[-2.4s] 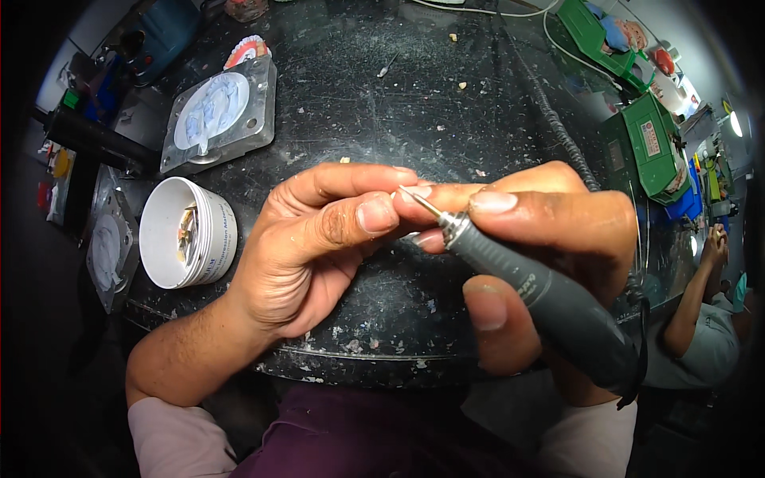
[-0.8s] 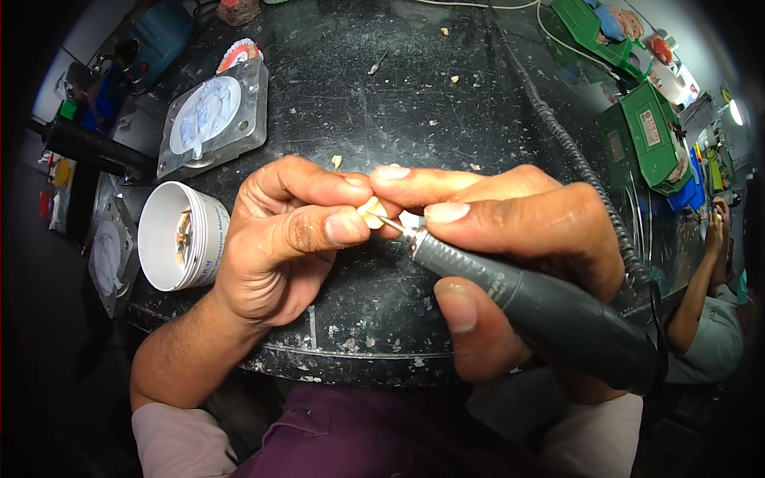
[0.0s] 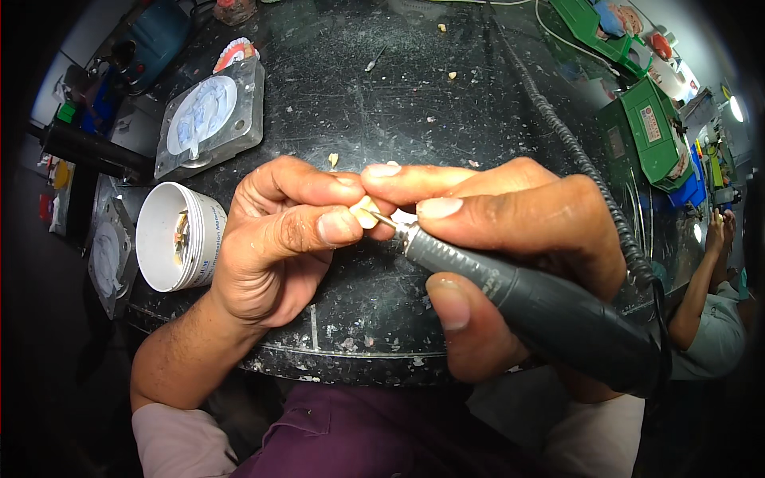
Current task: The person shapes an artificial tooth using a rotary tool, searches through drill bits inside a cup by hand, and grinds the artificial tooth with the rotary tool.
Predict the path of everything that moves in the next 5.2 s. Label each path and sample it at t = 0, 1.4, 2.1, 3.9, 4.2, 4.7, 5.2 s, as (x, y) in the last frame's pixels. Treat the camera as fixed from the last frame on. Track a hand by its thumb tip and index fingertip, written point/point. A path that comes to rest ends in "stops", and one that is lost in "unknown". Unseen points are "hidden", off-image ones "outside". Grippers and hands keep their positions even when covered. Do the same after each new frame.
left hand: (335, 221)/(340, 184) (332, 227)/(339, 187) (342, 228)/(337, 194) (341, 236)/(328, 197) stops
right hand: (437, 262)/(450, 220) (418, 272)/(448, 220) (424, 282)/(451, 222) (445, 286)/(426, 227) (452, 304)/(420, 218) (427, 298)/(436, 218) (417, 299)/(432, 227)

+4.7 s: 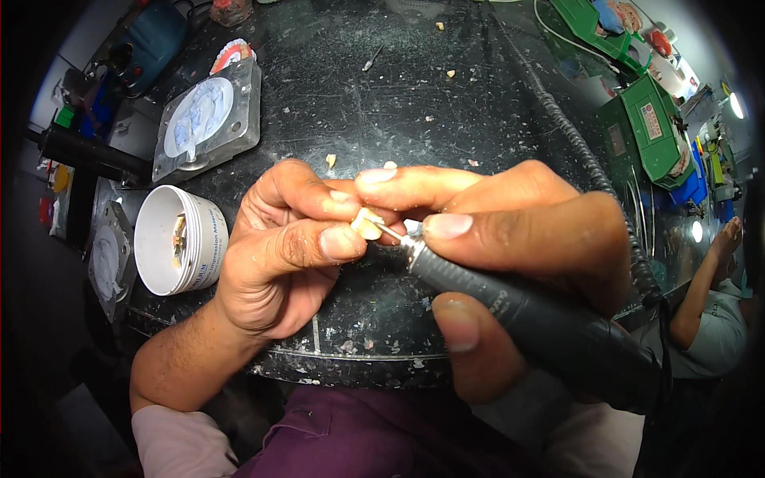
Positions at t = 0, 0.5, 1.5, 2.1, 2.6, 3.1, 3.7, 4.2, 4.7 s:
right hand: (425, 303)/(433, 222) (415, 305)/(430, 232) (413, 309)/(435, 230) (426, 314)/(434, 228) (410, 299)/(435, 233) (412, 308)/(430, 230) (409, 305)/(436, 223) (413, 310)/(426, 215) (401, 310)/(432, 244)

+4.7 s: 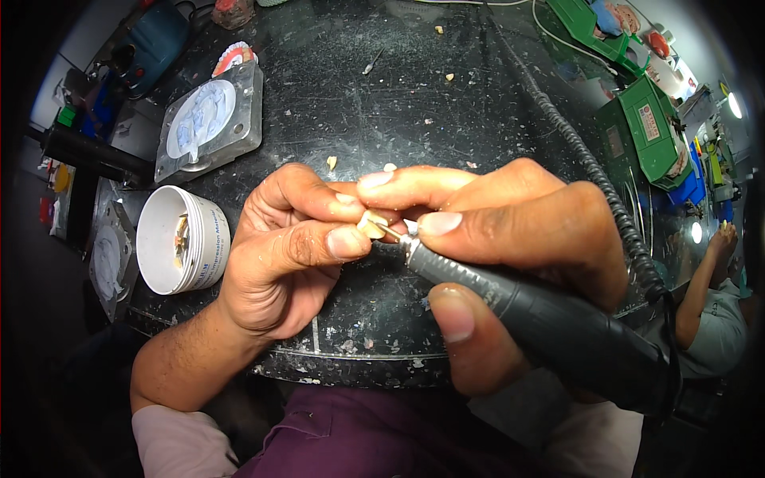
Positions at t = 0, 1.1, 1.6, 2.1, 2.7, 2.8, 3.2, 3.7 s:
left hand: (345, 238)/(332, 200) (345, 236)/(332, 198) (345, 237)/(332, 200) (345, 237)/(332, 200) (346, 235)/(333, 198) (346, 235)/(334, 197) (344, 236)/(332, 198) (333, 214)/(341, 183)
right hand: (401, 305)/(430, 240) (404, 302)/(434, 235) (416, 301)/(433, 227) (417, 296)/(424, 236) (407, 295)/(436, 229) (406, 295)/(433, 233) (410, 287)/(441, 246) (436, 301)/(473, 211)

